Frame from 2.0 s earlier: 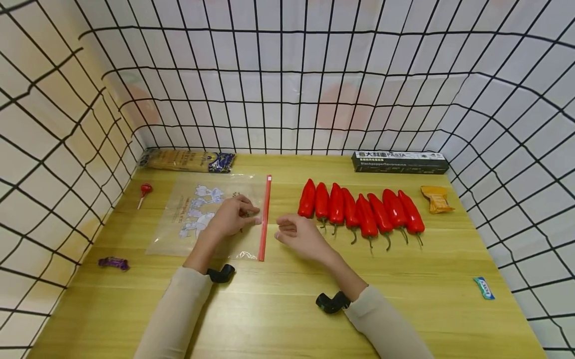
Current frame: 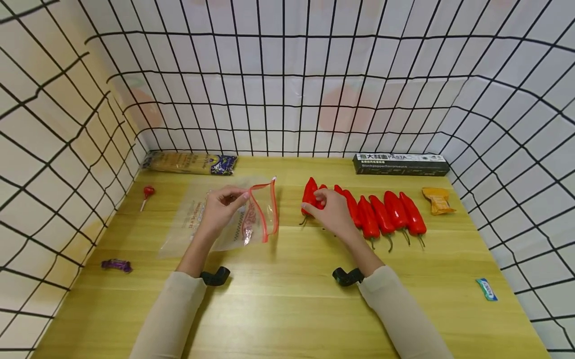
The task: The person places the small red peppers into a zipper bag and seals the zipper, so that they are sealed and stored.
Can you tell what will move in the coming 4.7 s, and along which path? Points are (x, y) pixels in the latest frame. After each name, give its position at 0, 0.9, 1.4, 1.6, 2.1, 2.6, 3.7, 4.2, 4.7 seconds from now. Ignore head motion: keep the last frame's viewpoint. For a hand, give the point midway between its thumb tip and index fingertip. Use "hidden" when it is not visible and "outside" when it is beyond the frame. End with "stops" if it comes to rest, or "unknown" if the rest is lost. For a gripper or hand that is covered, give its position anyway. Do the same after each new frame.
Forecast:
small red pepper: (309, 196) (291, 202) (287, 203) (275, 210) (259, 212) (246, 222) stops
small red pepper: (323, 189) (323, 189) (323, 189) (323, 189) (323, 189) (323, 189) hidden (321, 203) (312, 205)
right hand: (311, 199) (301, 202) (304, 203) (293, 208) (278, 206) (290, 201) (309, 194) (322, 203) (315, 208)

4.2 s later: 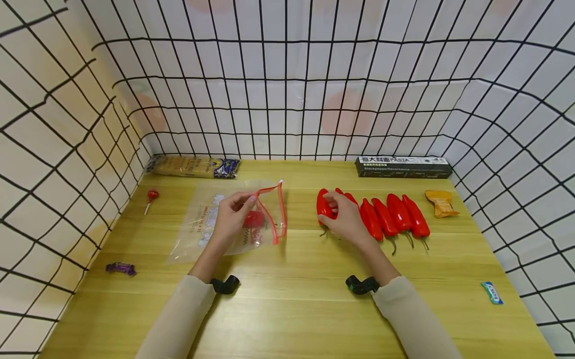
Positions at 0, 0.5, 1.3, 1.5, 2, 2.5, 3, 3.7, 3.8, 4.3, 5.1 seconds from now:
small red pepper: (324, 205) (315, 207) (306, 198) (298, 202) (273, 209) (265, 216) stops
small red pepper: (340, 192) (340, 192) (340, 192) (340, 192) (340, 192) (340, 192) (340, 192) (340, 192) (340, 192) (339, 209) (330, 210)
right hand: (325, 206) (318, 210) (323, 202) (318, 204) (291, 206) (302, 201) (294, 205) (297, 202) (305, 202) (336, 207) (334, 214)

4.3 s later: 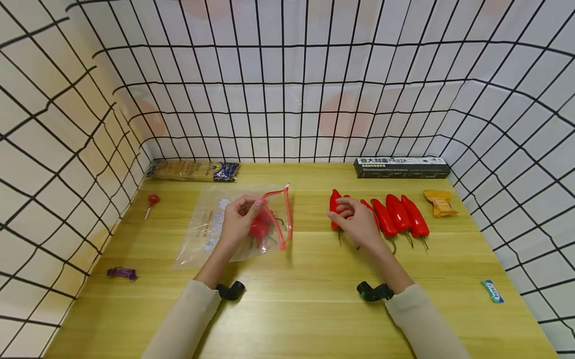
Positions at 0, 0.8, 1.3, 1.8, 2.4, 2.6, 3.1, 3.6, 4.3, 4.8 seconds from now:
small red pepper: (336, 208) (328, 211) (319, 209) (297, 209) (275, 214) (273, 216) (274, 217) (262, 216) hidden hidden
small red pepper: (348, 198) (348, 198) (348, 198) (348, 198) (348, 198) (348, 198) (348, 198) (348, 198) (348, 198) (355, 213)
right hand: (335, 208) (334, 215) (330, 212) (313, 210) (287, 213) (290, 210) (304, 207) (288, 205) (318, 209) (354, 212)

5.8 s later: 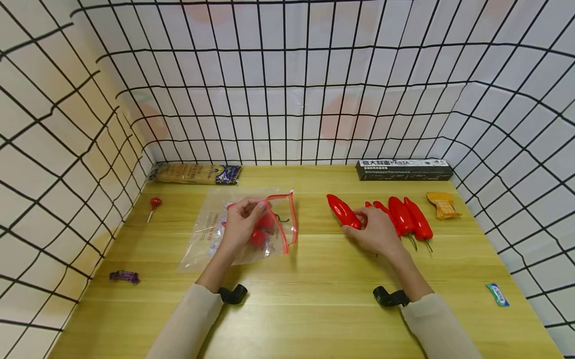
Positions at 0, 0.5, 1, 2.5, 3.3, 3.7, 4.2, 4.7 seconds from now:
small red pepper: (344, 212) (303, 215) (276, 209) (257, 214) hidden hidden hidden hidden
small red pepper: (368, 205) (368, 205) (368, 205) (368, 205) (373, 222) (375, 223) (369, 221) (361, 223)
right hand: (352, 220) (319, 218) (294, 207) (291, 202) (365, 213) (373, 219) (368, 227) (363, 228)

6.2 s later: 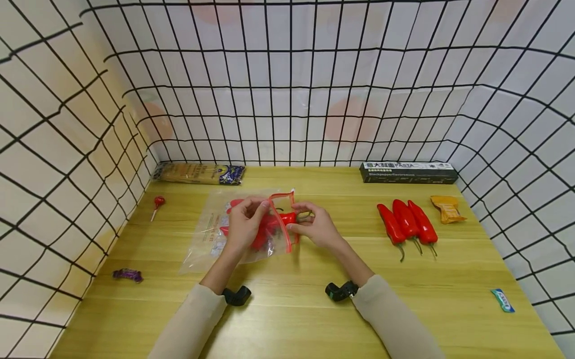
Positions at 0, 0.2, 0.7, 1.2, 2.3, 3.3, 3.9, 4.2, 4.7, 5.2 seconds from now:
small red pepper: (391, 224) (391, 224) (391, 224) (391, 224) (391, 224) (384, 225) (357, 214) (323, 210) (292, 206) (276, 207)
right hand: (294, 216) (301, 212) (315, 210) (296, 210) (381, 217) (384, 229) (368, 217) (341, 212) (309, 203) (295, 204)

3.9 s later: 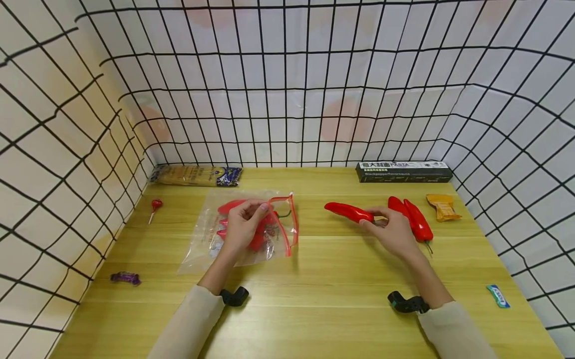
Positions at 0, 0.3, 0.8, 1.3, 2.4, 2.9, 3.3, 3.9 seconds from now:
small red pepper: (350, 212) (318, 210) (288, 206) (272, 207) (268, 218) (264, 220) (263, 222) hidden
right hand: (364, 216) (337, 211) (305, 203) (291, 205) (301, 216) (293, 209) (313, 209) (394, 203)

